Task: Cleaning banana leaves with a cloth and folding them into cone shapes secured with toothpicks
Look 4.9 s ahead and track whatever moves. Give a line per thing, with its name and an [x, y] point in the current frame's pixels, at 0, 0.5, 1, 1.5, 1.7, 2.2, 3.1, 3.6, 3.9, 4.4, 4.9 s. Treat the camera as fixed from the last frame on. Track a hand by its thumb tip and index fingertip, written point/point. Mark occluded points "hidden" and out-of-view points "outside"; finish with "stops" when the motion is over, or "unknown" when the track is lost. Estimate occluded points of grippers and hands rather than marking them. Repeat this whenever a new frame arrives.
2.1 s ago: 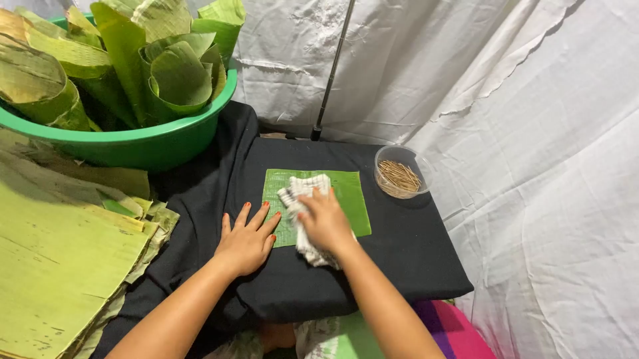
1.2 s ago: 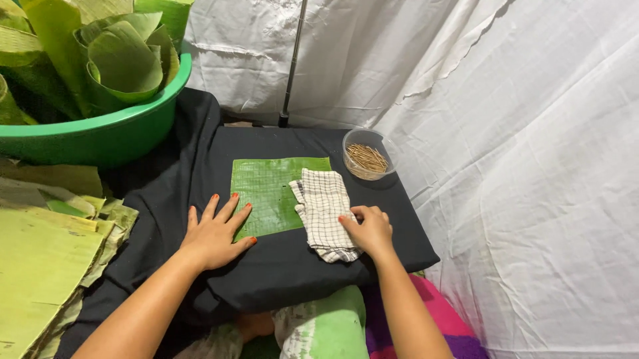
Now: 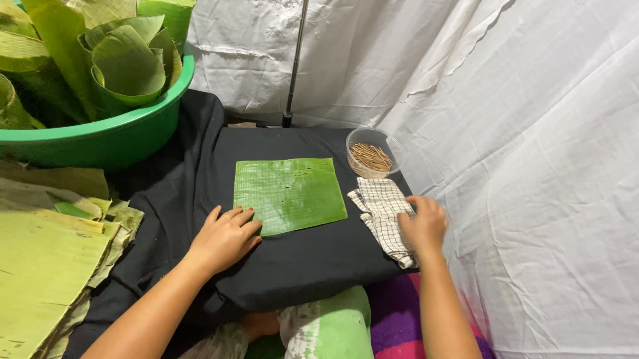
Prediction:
white checkered cloth: [385, 219] [400, 215] stops
rectangular green banana leaf piece: [290, 194] [286, 188] [306, 183] [320, 172] [314, 165] [293, 150] [301, 162] [301, 161] [297, 163] [307, 157] [300, 161]
left hand: [257, 237]/[258, 224] [245, 222]/[247, 223] [247, 235]/[252, 214] [248, 189]/[252, 185] [249, 197]/[250, 187] [243, 181]/[250, 183] [241, 192]/[232, 166] [243, 193]/[230, 169] [242, 190]/[228, 168] [243, 212]/[246, 200] [230, 164]/[210, 155]
right hand: [401, 216]/[408, 202] [341, 222]/[339, 200] [345, 201]/[343, 198] [349, 196]/[347, 193] [352, 198]/[349, 195] [357, 160]/[356, 158] [331, 174]/[336, 152] [328, 177]/[325, 163] [323, 180]/[323, 181] [324, 186]/[320, 178] [319, 192]/[315, 183]

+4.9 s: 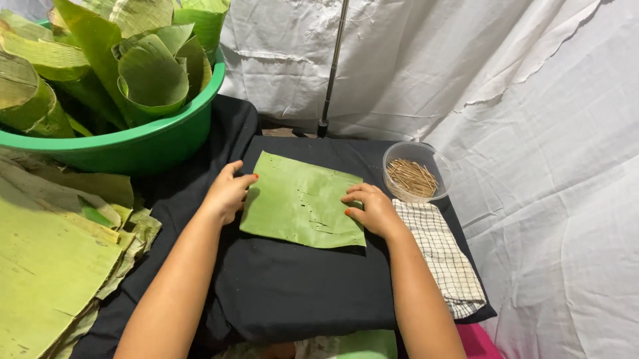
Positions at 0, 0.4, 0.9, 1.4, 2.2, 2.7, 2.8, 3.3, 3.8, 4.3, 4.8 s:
rectangular green banana leaf piece: [305, 201] [304, 201] [307, 202] [316, 197] [322, 199] [324, 214] [323, 218] [319, 225] [326, 225] [323, 225] [314, 203]
left hand: [253, 177]/[236, 165] [257, 188]/[253, 182] [280, 228]/[263, 217] [301, 222]/[278, 196] [282, 221]/[300, 186] [274, 226]/[304, 198] [273, 226]/[304, 201] [272, 225]/[307, 208] [292, 244]/[314, 216] [253, 270]/[297, 228] [270, 207]/[279, 206]
right hand: [347, 214]/[344, 203] [347, 214]/[344, 204] [346, 215]/[343, 204] [345, 211]/[345, 201] [360, 187]/[352, 188] [374, 175]/[350, 182] [377, 173]/[351, 181] [364, 181]/[337, 198] [363, 182]/[341, 199] [366, 180]/[342, 197] [353, 202]/[340, 200]

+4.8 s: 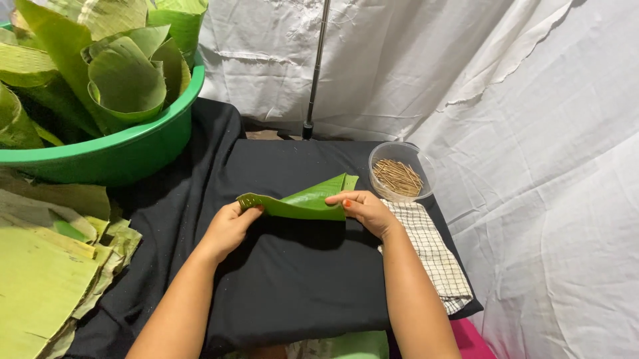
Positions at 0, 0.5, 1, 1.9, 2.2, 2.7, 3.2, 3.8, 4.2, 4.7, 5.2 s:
rectangular green banana leaf piece: [303, 203] [294, 201] [297, 192] [325, 204] [320, 214] [325, 215] [322, 214] [329, 216] [331, 214] [328, 171] [331, 124]
left hand: [258, 209]/[268, 208] [253, 201]/[259, 203] [298, 223]/[309, 204] [300, 238]/[303, 207] [304, 243]/[309, 234] [307, 231]/[320, 224] [290, 246]/[309, 207] [305, 231]/[320, 212] [303, 241]/[322, 210] [304, 203]/[313, 176] [348, 160]/[326, 138]
right hand: [341, 202]/[328, 200] [328, 213]/[332, 211] [328, 204]/[334, 206] [326, 224]/[343, 228] [327, 225]/[345, 231] [335, 222]/[354, 227] [336, 220]/[358, 227] [345, 216]/[367, 223] [348, 212]/[369, 220] [350, 185]/[379, 157] [348, 179]/[354, 172]

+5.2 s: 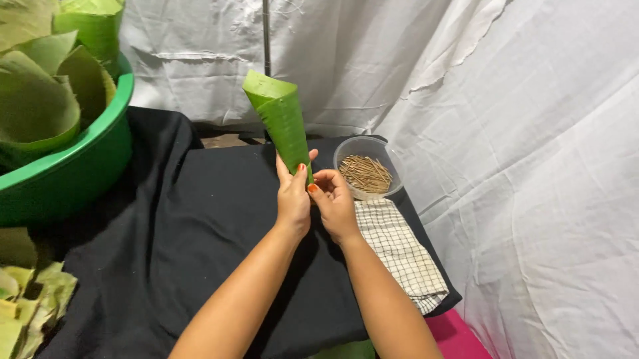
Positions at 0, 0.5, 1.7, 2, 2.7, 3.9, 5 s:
rectangular green banana leaf piece: [283, 128] [313, 129] [312, 141] [309, 142] [314, 141] [307, 138] [304, 136]
wooden toothpick: hidden hidden hidden hidden [344, 170] [327, 176] [325, 179]
left hand: [304, 166]/[279, 142] [313, 176]/[308, 153] [314, 186]/[308, 168] [314, 187]/[308, 170] [318, 189]/[312, 174] [313, 187]/[306, 171] [312, 184]/[305, 168]
right hand: [307, 185]/[313, 176] [320, 180]/[331, 177] [369, 187]/[372, 186] [366, 186]/[372, 182] [347, 172]/[347, 166] [332, 176]/[330, 168] [331, 181]/[328, 179]

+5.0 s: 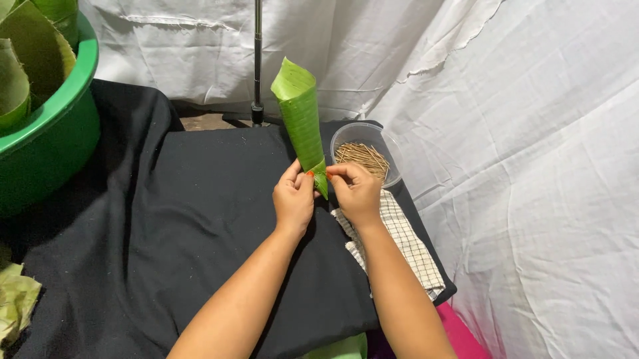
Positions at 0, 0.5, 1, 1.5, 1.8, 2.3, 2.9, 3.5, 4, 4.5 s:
rectangular green banana leaf piece: [302, 124] [304, 120] [308, 117] [302, 117] [302, 119] [297, 121] [293, 120] [283, 124] [284, 126] [289, 120]
wooden toothpick: [323, 173] [319, 171] [317, 173] [316, 173] [319, 169] [314, 169] [313, 169] [311, 167] [313, 167] [318, 165]
left hand: [308, 177]/[300, 159] [306, 177]/[298, 157] [304, 176]/[299, 156] [303, 175]/[298, 156] [305, 174]/[299, 155] [302, 176]/[297, 155] [302, 173]/[299, 156] [301, 174]/[306, 172] stops
right hand: [330, 174]/[327, 172] [325, 174]/[322, 173] [322, 176]/[320, 174] [322, 176]/[320, 174] [326, 170]/[324, 171] [319, 169]/[318, 172] [318, 168]/[316, 170] [318, 166]/[316, 168] stops

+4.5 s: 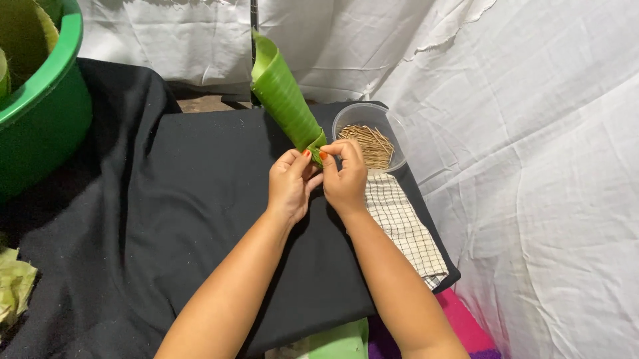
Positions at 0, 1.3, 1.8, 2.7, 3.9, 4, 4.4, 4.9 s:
rectangular green banana leaf piece: [288, 102] [307, 101] [314, 97] [302, 102] [275, 157] [277, 152] [277, 126] [297, 111]
wooden toothpick: [318, 151] [318, 150] [318, 152] [321, 155] [310, 173] [308, 170] [309, 160] [318, 152]
left hand: [308, 151]/[309, 159] [306, 153]/[314, 156] [307, 157]/[315, 155] [316, 155]/[311, 150] [277, 149]/[270, 143] [275, 146]/[263, 140] [288, 148]/[238, 128] [316, 159]/[302, 148]
right hand: [322, 149]/[323, 152] [324, 147]/[324, 152] [322, 148]/[323, 154] [326, 154]/[325, 156] [316, 173]/[312, 174] [313, 171]/[311, 173] [314, 160]/[311, 163] [322, 153]/[321, 153]

